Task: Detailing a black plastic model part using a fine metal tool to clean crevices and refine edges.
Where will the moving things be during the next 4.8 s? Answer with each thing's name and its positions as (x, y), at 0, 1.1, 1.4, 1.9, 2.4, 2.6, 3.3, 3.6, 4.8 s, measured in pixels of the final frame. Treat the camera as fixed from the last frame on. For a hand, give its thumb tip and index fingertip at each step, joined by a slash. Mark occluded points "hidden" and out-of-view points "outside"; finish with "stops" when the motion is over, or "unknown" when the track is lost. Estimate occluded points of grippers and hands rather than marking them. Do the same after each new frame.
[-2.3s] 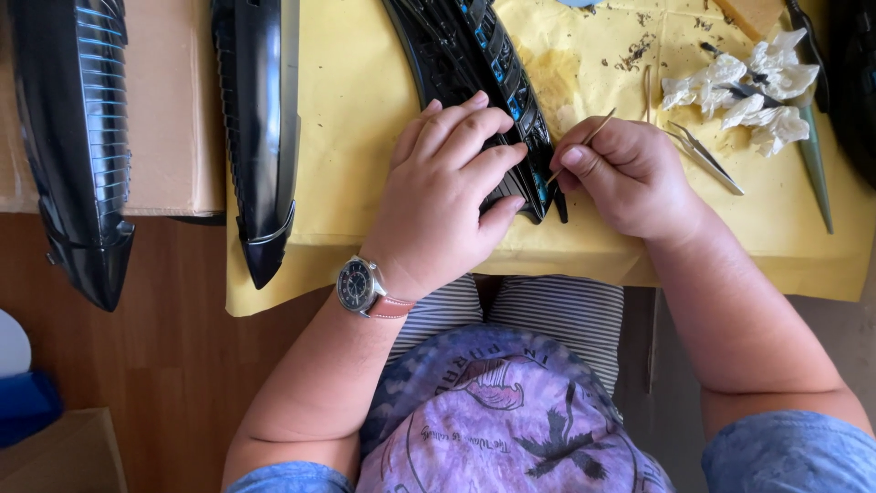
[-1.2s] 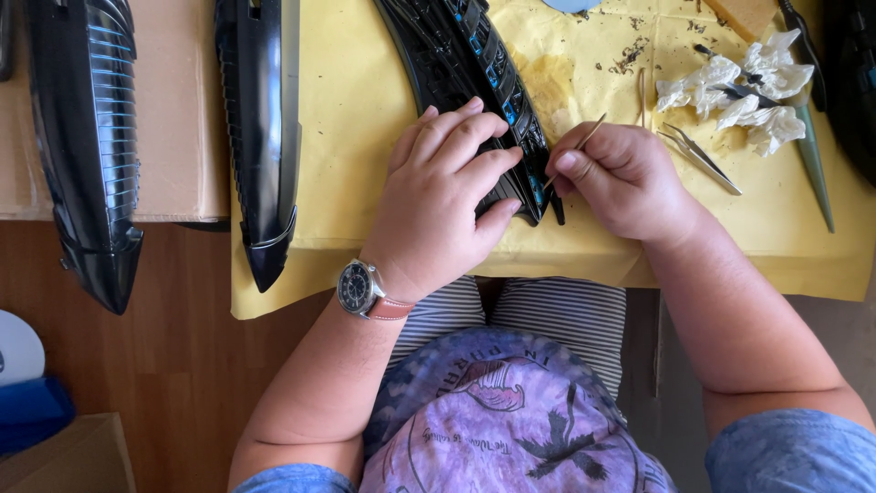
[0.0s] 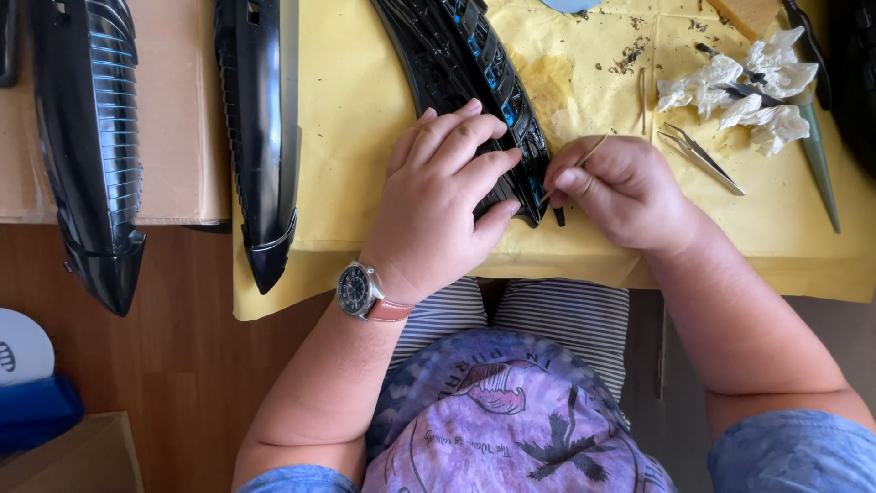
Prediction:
thin wooden toothpick: (575, 167) (578, 160) (577, 160) (579, 155) (578, 159) (579, 151) (582, 176) (575, 211) (568, 207)
right hand: (557, 170)/(552, 185) (561, 159)/(556, 172) (559, 160)/(556, 173) (562, 153)/(558, 172) (560, 157)/(556, 173) (562, 154)/(558, 166) (586, 173)/(578, 170) (574, 213)/(570, 211) (573, 213)/(568, 210)

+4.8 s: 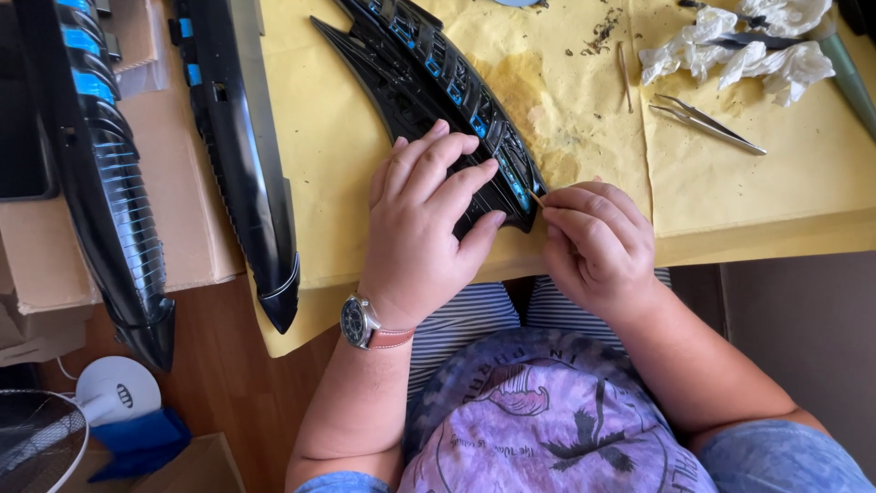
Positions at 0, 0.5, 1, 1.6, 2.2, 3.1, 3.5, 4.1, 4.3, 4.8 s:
thin wooden toothpick: (550, 212) (548, 214) (549, 213) (550, 214) (552, 214) (557, 216) (560, 214) (569, 208) (571, 205) (568, 200)
right hand: (557, 218)/(551, 216) (554, 218)/(548, 216) (556, 218)/(550, 216) (556, 218)/(548, 216) (557, 215)/(553, 216) (567, 213)/(560, 217) (568, 212)/(560, 217) (578, 212)/(563, 207) (580, 212)/(564, 206) (574, 206)/(561, 204)

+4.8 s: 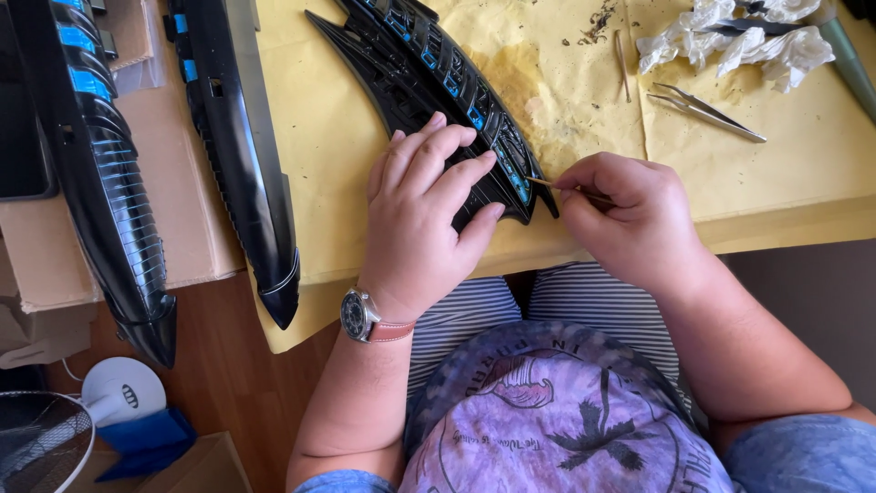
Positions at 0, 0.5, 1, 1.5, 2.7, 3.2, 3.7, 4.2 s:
thin wooden toothpick: (568, 189) (570, 190) (572, 189) (570, 187) (519, 103) (518, 117) stops
left hand: (498, 202)/(493, 161) (498, 202)/(493, 161) (499, 202)/(493, 161) (497, 200)/(492, 161) (481, 155)/(480, 122) (485, 154)/(478, 129) stops
right hand: (574, 195)/(562, 194) (573, 194)/(562, 193) (574, 195)/(562, 193) (569, 191)/(562, 192) (515, 94)/(517, 130) (510, 106)/(509, 132) stops

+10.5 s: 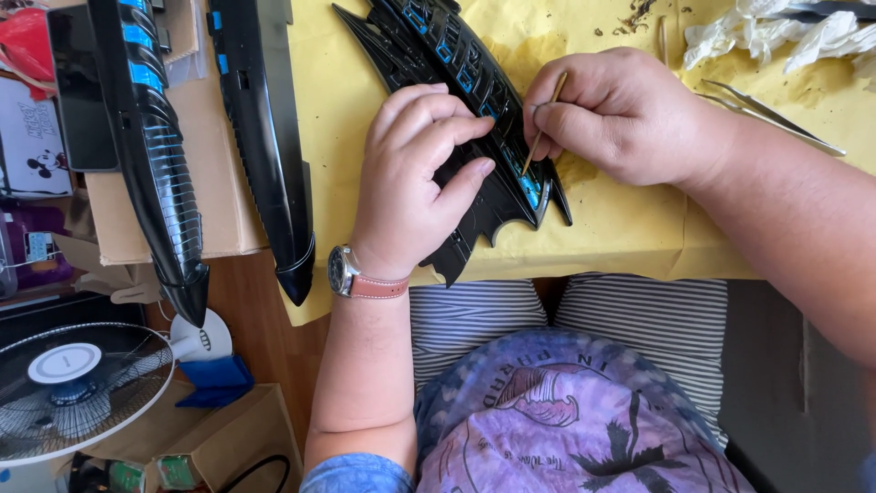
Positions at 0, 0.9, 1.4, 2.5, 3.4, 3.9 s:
thin wooden toothpick: (545, 122) (542, 109) (542, 116) (568, 165) (552, 184) (551, 183)
right hand: (538, 108)/(531, 135) (535, 101)/(532, 130) (532, 102)/(530, 130) (561, 172)/(565, 164) (565, 181)/(552, 181) (562, 183)/(553, 184)

